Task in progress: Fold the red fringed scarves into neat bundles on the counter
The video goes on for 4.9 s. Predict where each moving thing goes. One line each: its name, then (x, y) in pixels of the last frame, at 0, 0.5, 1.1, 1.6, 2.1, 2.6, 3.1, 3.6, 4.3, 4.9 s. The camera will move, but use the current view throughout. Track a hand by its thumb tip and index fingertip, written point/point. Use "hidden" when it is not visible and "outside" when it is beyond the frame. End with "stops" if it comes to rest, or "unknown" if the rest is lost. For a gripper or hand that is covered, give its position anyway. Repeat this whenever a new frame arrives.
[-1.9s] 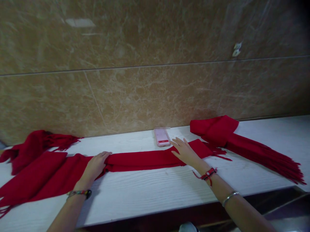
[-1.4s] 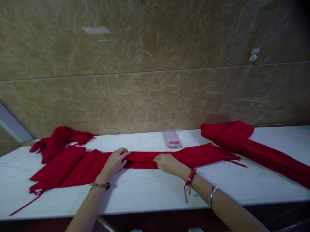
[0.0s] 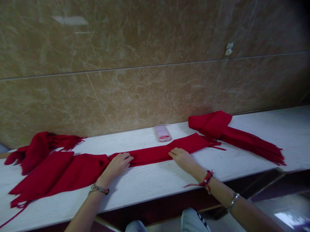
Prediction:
long red fringed scarf: (135, 158) (135, 158) (134, 158) (130, 159) (128, 159) (126, 159) (126, 159) (133, 158) (123, 160) (121, 161)
left hand: (127, 162)/(133, 158) (130, 164)/(134, 159) (128, 163)/(129, 155) (156, 156)/(155, 147) (155, 153)/(155, 146) (150, 153)/(149, 145) (150, 152)/(149, 145) (131, 157)/(131, 150) (144, 160)/(145, 151) (135, 159)/(136, 150)
right hand: (173, 155)/(169, 156) (175, 157)/(171, 158) (166, 164)/(161, 155) (167, 161)/(163, 151) (167, 150)/(162, 141) (157, 157)/(154, 148) (157, 157)/(154, 147) (158, 157)/(155, 148) (153, 160)/(150, 147) (150, 158)/(148, 149)

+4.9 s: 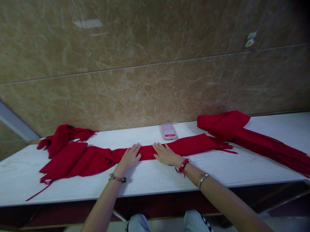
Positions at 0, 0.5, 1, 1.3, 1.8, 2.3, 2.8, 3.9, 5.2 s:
long red fringed scarf: (127, 155) (127, 154) (137, 153) (134, 154) (127, 156) (124, 158) (124, 157) stops
left hand: (140, 154)/(141, 146) (140, 153)/(142, 144) (134, 150)/(133, 145) (138, 152)/(138, 146) (104, 156)/(104, 148) unknown
right hand: (154, 155)/(153, 146) (147, 155)/(146, 146) (154, 151)/(154, 141) (148, 157)/(148, 148) (143, 160)/(140, 153) (144, 161)/(141, 153) (143, 161)/(141, 153) (145, 160)/(142, 153) (147, 161)/(143, 153)

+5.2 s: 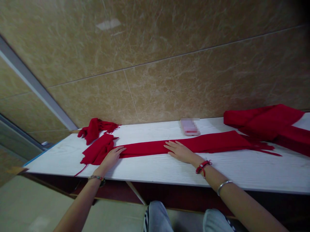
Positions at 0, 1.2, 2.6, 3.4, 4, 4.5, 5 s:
long red fringed scarf: (148, 148) (148, 149) (150, 148) (157, 147) (158, 147) (160, 147) (163, 145)
left hand: (118, 154)/(126, 149) (115, 155)/(122, 154) (146, 151)/(147, 145) (151, 149)/(150, 142) (164, 147)/(162, 140) stops
right hand: (168, 153)/(164, 146) (175, 151)/(165, 149) (156, 152)/(154, 144) (176, 148)/(173, 140) (214, 145)/(209, 137) (175, 149)/(172, 141) (224, 141)/(220, 133)

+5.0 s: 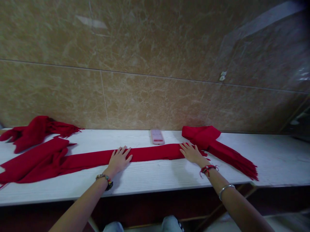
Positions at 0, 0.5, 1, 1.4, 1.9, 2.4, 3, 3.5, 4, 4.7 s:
long red fringed scarf: (131, 155) (127, 155) (122, 157) (123, 156) (121, 156) (119, 155) (137, 137) (167, 143) (166, 148) (158, 148)
left hand: (131, 156)/(130, 149) (131, 156)/(130, 149) (116, 157)/(117, 150) (119, 158)/(120, 150) (122, 153)/(123, 151) (124, 149)/(125, 150) (140, 130)/(142, 129) (180, 127)/(184, 127) (187, 138)/(189, 137) (159, 147)/(162, 145)
right hand: (181, 150)/(179, 144) (136, 161)/(135, 152) (139, 160)/(137, 153) (134, 164)/(132, 160) (125, 164)/(124, 164) (126, 157)/(125, 158) (146, 141)/(143, 139) (193, 137)/(187, 133) (198, 147)/(192, 143) (196, 144)/(191, 139)

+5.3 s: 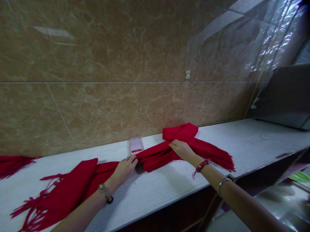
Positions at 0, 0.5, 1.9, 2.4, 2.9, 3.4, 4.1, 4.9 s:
long red fringed scarf: (133, 161) (130, 165) (126, 169) (125, 169) (132, 165) (111, 181) (109, 180) (106, 183)
left hand: (131, 164)/(136, 163) (125, 171)/(135, 168) (141, 174)/(144, 166) (140, 170)/(148, 164) (131, 178)/(137, 168) (81, 188)/(78, 172) (7, 195)/(10, 194) outside
right hand: (172, 148)/(170, 147) (177, 154)/(172, 153) (170, 160)/(168, 158) (171, 159)/(165, 153) (152, 160)/(149, 153) (111, 179)/(110, 166) (114, 180)/(109, 174) (117, 179)/(109, 174)

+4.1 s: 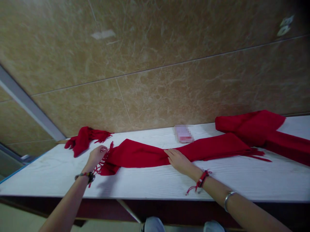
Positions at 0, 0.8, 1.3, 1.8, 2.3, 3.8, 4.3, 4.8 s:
left hand: (108, 151)/(108, 150) (88, 159)/(89, 151) unknown
right hand: (169, 158)/(164, 152) (171, 158)/(164, 152) (173, 157)/(165, 153) (173, 158)/(165, 154) (174, 158)/(165, 154) (171, 164)/(167, 163) (172, 165)/(165, 161) (185, 157)/(174, 155)

